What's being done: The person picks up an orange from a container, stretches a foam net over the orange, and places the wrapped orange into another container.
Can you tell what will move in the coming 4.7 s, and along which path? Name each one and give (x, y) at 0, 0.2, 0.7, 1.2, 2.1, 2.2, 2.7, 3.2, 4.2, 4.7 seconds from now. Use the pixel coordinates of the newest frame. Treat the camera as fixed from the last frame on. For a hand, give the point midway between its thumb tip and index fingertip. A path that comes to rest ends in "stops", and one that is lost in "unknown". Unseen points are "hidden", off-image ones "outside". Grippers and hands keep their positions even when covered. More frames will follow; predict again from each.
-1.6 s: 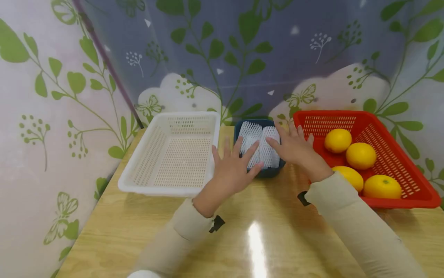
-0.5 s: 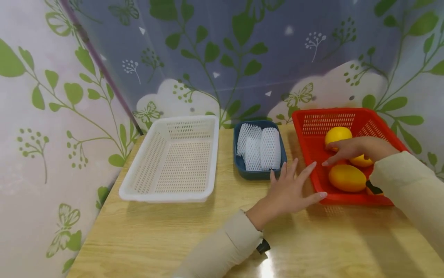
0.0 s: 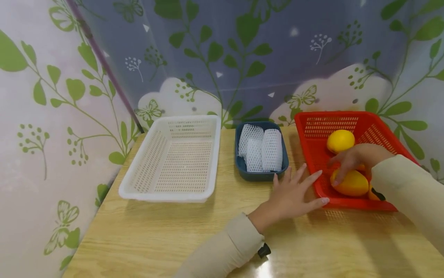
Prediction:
orange: (350, 183) (349, 182) (348, 182) (342, 173) (331, 156) (331, 154) (303, 159) (269, 169) (253, 178) (255, 189)

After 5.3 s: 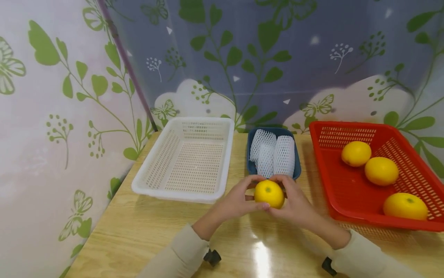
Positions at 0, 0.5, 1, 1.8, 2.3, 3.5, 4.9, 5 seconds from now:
orange: (269, 195) (267, 201) (266, 207) (264, 209) (266, 212) (265, 212) (238, 231) (238, 231)
white foam net sleeve: (284, 157) (284, 157) (284, 157) (284, 157) (284, 157) (282, 152) (278, 172) (276, 176)
left hand: (265, 188) (267, 195) (266, 200) (265, 201) (267, 205) (268, 206) (253, 166) (252, 166)
right hand: (265, 191) (264, 198) (264, 203) (269, 185) (279, 153) (276, 158) (278, 162) (277, 166)

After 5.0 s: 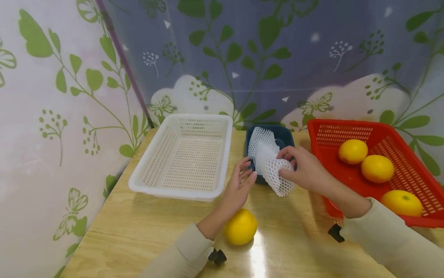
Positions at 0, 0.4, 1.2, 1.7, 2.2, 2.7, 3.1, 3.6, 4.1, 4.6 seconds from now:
white foam net sleeve: (277, 175) (276, 181) (270, 196) (269, 202) (252, 209) (251, 209) (243, 217) (239, 226) (235, 224) (239, 219)
left hand: (252, 164) (258, 183) (251, 180) (250, 182) (251, 186) (239, 197) (230, 200) (225, 213) (223, 216) (231, 209)
right hand: (276, 164) (276, 172) (268, 184) (266, 172) (261, 183) (256, 194) (249, 205) (247, 211) (248, 211) (254, 207)

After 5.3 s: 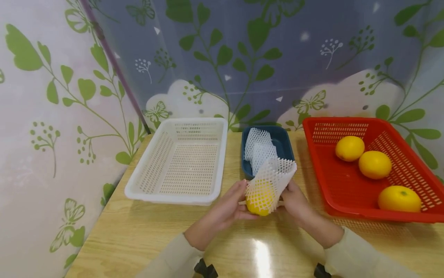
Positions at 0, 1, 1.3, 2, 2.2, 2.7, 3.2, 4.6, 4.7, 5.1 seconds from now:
white foam net sleeve: (269, 185) (266, 184) (265, 186) (263, 193) (263, 192) (263, 193) (262, 194) (266, 192) stops

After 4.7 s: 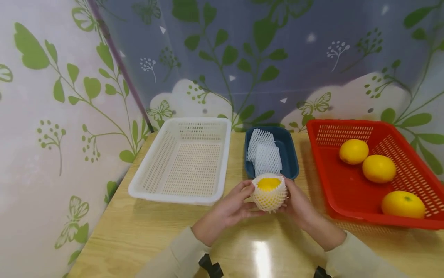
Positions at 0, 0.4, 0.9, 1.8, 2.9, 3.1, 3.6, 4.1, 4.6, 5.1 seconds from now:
orange: (269, 193) (267, 192) (266, 189) (263, 187) (261, 188) (259, 186) (250, 178) (229, 165) (180, 158) (173, 164)
white foam net sleeve: (269, 194) (266, 192) (267, 190) (264, 188) (262, 189) (260, 188) (251, 180) (230, 165) (181, 156) (174, 166)
left hand: (254, 181) (251, 182) (251, 178) (250, 177) (255, 178) (254, 176) (246, 168) (225, 156) (181, 148) (176, 156)
right hand: (273, 176) (272, 175) (271, 175) (271, 173) (267, 179) (265, 177) (259, 174) (253, 167) (225, 169) (209, 193)

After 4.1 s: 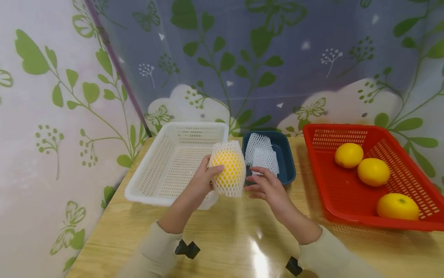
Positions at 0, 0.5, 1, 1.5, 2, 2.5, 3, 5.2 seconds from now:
orange: (226, 168) (178, 162) (171, 168) (171, 173) (171, 176) stops
white foam net sleeve: (228, 168) (179, 160) (172, 169) (172, 175) (172, 177) stops
left hand: (222, 159) (179, 152) (174, 159) (175, 167) (176, 171) (175, 171) (182, 158) (331, 198)
right hand: (250, 170) (223, 172) (207, 197) (212, 190) (209, 189) (209, 188) (218, 179) (374, 179)

